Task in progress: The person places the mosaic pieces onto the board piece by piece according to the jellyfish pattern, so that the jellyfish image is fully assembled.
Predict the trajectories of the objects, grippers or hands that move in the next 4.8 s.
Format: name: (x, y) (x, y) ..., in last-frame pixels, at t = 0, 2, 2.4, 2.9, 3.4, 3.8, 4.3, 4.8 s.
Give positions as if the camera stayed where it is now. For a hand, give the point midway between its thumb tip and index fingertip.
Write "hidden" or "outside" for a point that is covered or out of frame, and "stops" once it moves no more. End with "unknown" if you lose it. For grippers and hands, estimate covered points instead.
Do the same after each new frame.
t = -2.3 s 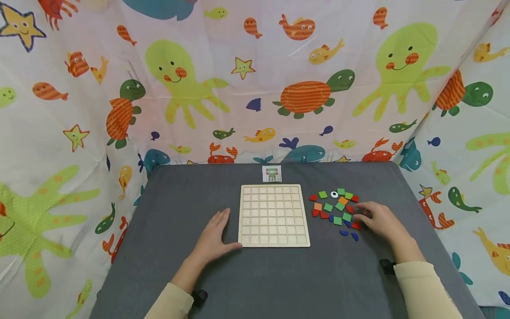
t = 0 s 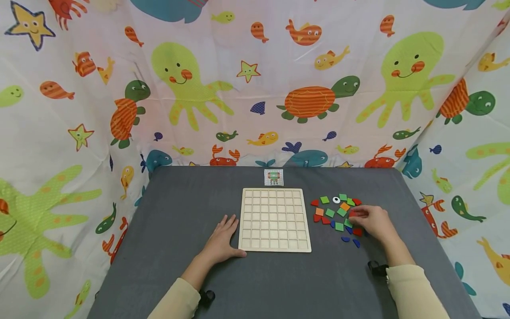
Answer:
red quarter-circle tile: (353, 214) (309, 197) (301, 196) (293, 195) (290, 197) (290, 199) stops
right hand: (350, 214) (307, 198) (299, 197) (292, 196) stops

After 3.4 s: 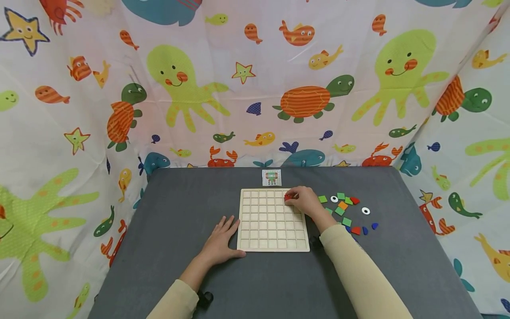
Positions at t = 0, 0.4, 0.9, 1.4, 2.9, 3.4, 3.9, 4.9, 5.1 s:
green square tile: (347, 222) (347, 222) (347, 222) (347, 222) (347, 222) (347, 222) (346, 221) (336, 208) (332, 206)
right hand: (287, 198) (286, 199) (286, 200) (287, 199) (343, 212) (349, 220) (345, 221) (335, 208) (331, 206)

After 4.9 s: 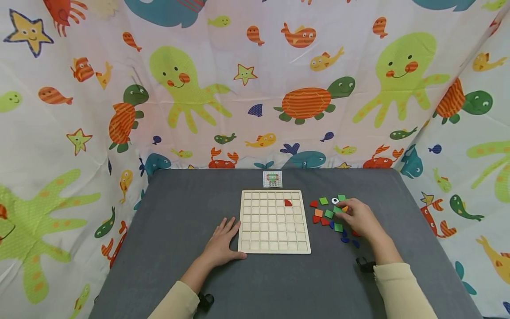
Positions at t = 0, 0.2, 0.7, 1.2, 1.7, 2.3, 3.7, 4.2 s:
green square tile: (337, 210) (333, 208) (320, 203) (310, 200) (302, 198) (288, 199) (279, 203) (280, 203)
right hand: (336, 210) (332, 208) (319, 203) (309, 201) (301, 198) (288, 198) (279, 202) (281, 200)

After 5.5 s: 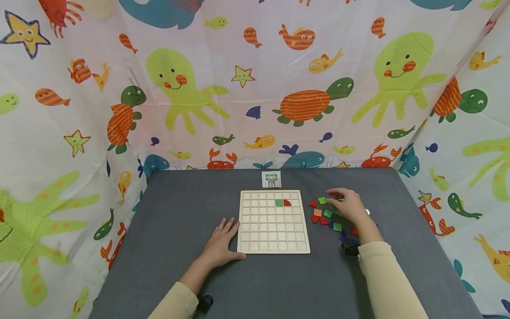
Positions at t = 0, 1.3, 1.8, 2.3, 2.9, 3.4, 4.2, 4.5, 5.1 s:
lime green square tile: hidden (348, 203) (348, 200) (337, 194) (318, 195) (305, 196) (286, 198) (279, 199) (273, 201)
right hand: (328, 196) (348, 201) (348, 199) (337, 194) (318, 194) (305, 196) (286, 198) (280, 199) (273, 201)

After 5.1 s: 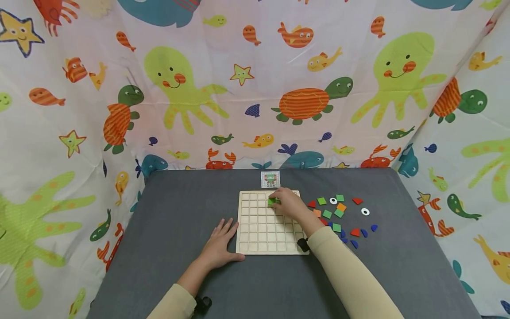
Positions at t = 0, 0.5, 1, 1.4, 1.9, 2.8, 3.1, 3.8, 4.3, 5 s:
right hand: (272, 202) (270, 203) (270, 201) (275, 197) (288, 193) (325, 191) (334, 191) (342, 195) (339, 197) (334, 191)

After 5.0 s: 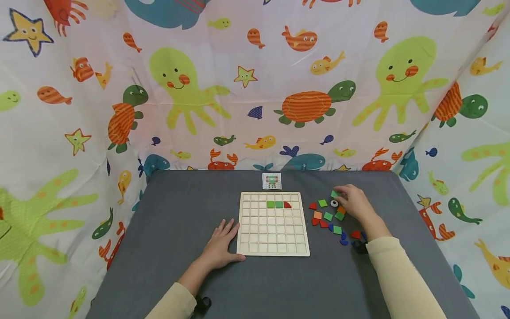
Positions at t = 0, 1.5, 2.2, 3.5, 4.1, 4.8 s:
green square tile: (335, 194) (287, 194) (269, 200) (263, 204) stops
right hand: (335, 193) (288, 195) (270, 200) (263, 203) (274, 198) (293, 196)

